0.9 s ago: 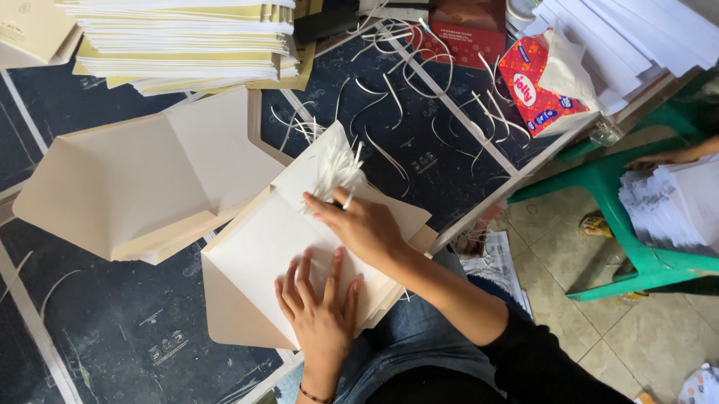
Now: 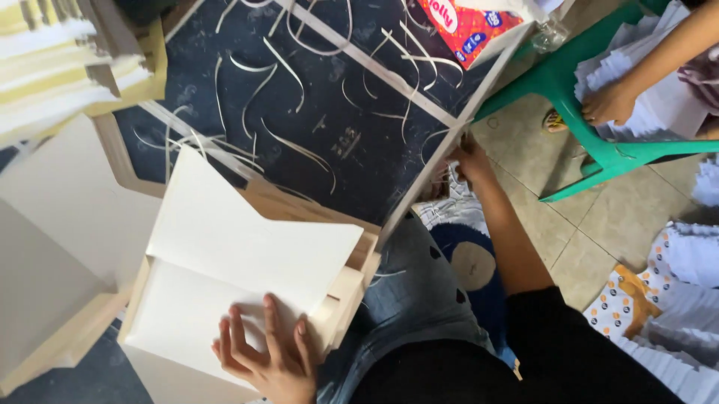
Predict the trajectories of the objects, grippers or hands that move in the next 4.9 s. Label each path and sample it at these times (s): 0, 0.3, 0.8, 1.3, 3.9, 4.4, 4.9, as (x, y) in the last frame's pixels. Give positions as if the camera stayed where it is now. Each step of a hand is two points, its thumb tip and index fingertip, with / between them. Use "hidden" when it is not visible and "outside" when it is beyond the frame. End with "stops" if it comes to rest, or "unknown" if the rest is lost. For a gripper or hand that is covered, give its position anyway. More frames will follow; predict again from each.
left hand: (299, 319)/(266, 299) (298, 321)/(265, 302) (299, 339)/(265, 318) (281, 360)/(239, 345) unknown
right hand: (452, 146)/(458, 130) (496, 147)/(496, 144) (272, 28)/outside outside unknown

